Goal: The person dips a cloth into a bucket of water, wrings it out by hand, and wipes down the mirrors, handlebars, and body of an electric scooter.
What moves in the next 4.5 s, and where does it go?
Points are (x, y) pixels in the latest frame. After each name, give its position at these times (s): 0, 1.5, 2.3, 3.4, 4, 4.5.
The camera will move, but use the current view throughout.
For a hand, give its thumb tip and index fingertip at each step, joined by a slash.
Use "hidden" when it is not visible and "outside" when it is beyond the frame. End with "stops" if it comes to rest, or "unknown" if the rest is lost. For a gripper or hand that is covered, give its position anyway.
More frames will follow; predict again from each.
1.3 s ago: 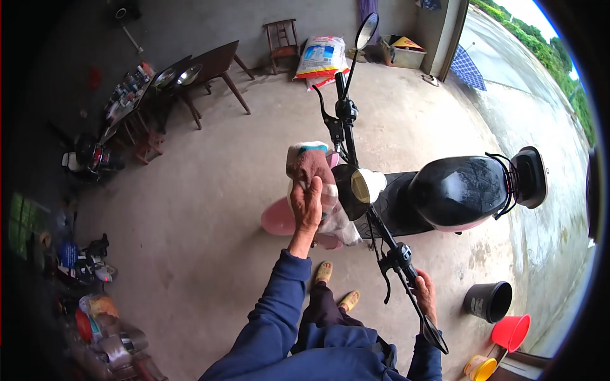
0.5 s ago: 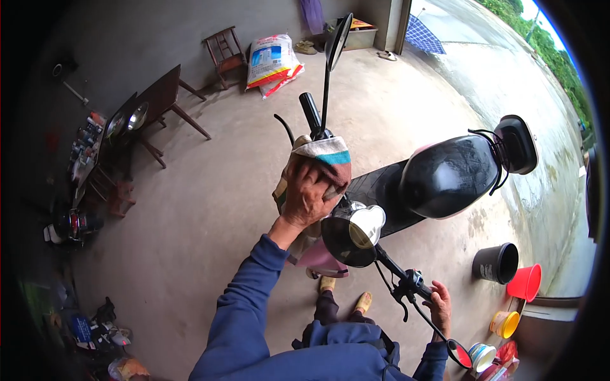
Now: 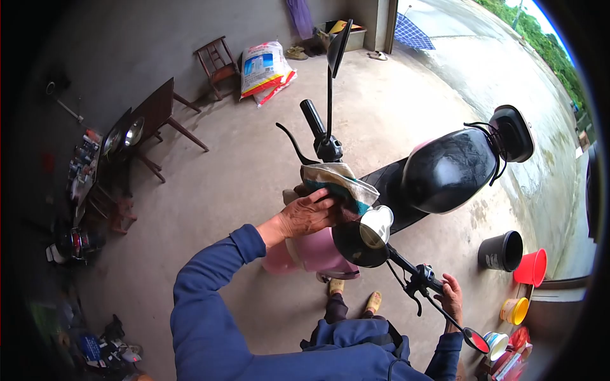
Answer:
striped cleaning cloth: (340, 188) (272, 106) (319, 118) (312, 226) (388, 276) (430, 114)
left hand: (330, 216)/(348, 214) (278, 95)/(274, 86) (318, 94)/(323, 98) (308, 223)/(300, 211) (388, 303)/(378, 245) (319, 36)/(319, 26)
right hand: (446, 285)/(444, 276) (446, 284)/(446, 276) (446, 284)/(446, 276) (423, 308)/(409, 311) (372, 328)/(399, 258) (437, 119)/(450, 99)

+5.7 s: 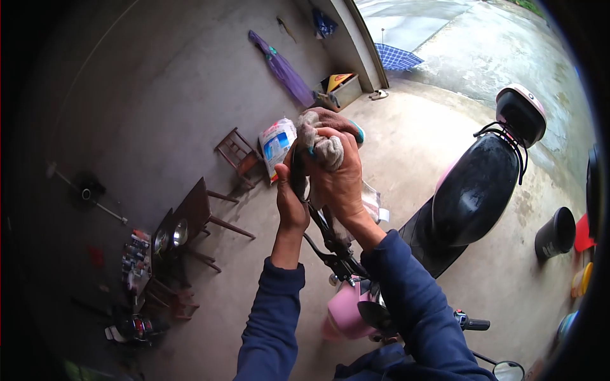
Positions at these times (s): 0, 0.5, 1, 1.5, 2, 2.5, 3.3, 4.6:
striped cleaning cloth: (329, 136) (328, 175) (334, 186) (329, 150) (336, 219) (327, 286) (318, 222) (345, 283)
left hand: (272, 165)/(301, 142) (268, 165)/(300, 141) (271, 165)/(296, 140) (271, 169)/(298, 144) (302, 212)/(320, 187) (332, 300)/(311, 275) (319, 225)/(304, 215) (352, 271)/(343, 260)
right hand: (306, 154)/(319, 134) (309, 204)/(317, 179) (321, 203)/(326, 184) (312, 168)/(320, 144) (334, 235)/(332, 220) (324, 308)/(317, 285) (387, 340)/(386, 322) (430, 344)/(436, 327)

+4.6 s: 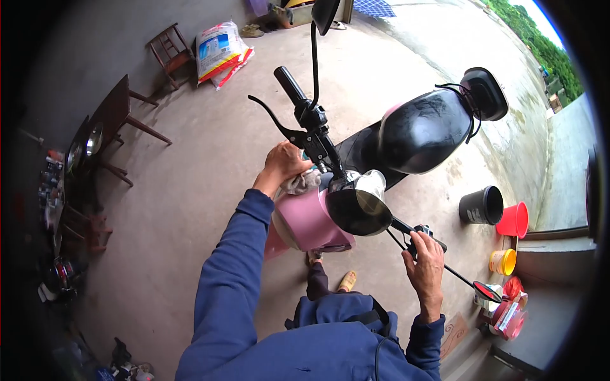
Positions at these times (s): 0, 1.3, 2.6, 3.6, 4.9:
striped cleaning cloth: (301, 177) (312, 184) (339, 255) (309, 216) (275, 169)
left hand: (312, 163)/(300, 150) (316, 183)/(303, 170) (353, 260)/(340, 258) (319, 228)/(312, 215) (275, 165)/(275, 159)
right hand: (407, 255)/(415, 234) (397, 279)/(402, 262) (447, 274)/(456, 258) (380, 235)/(400, 204) (361, 206)/(386, 187)

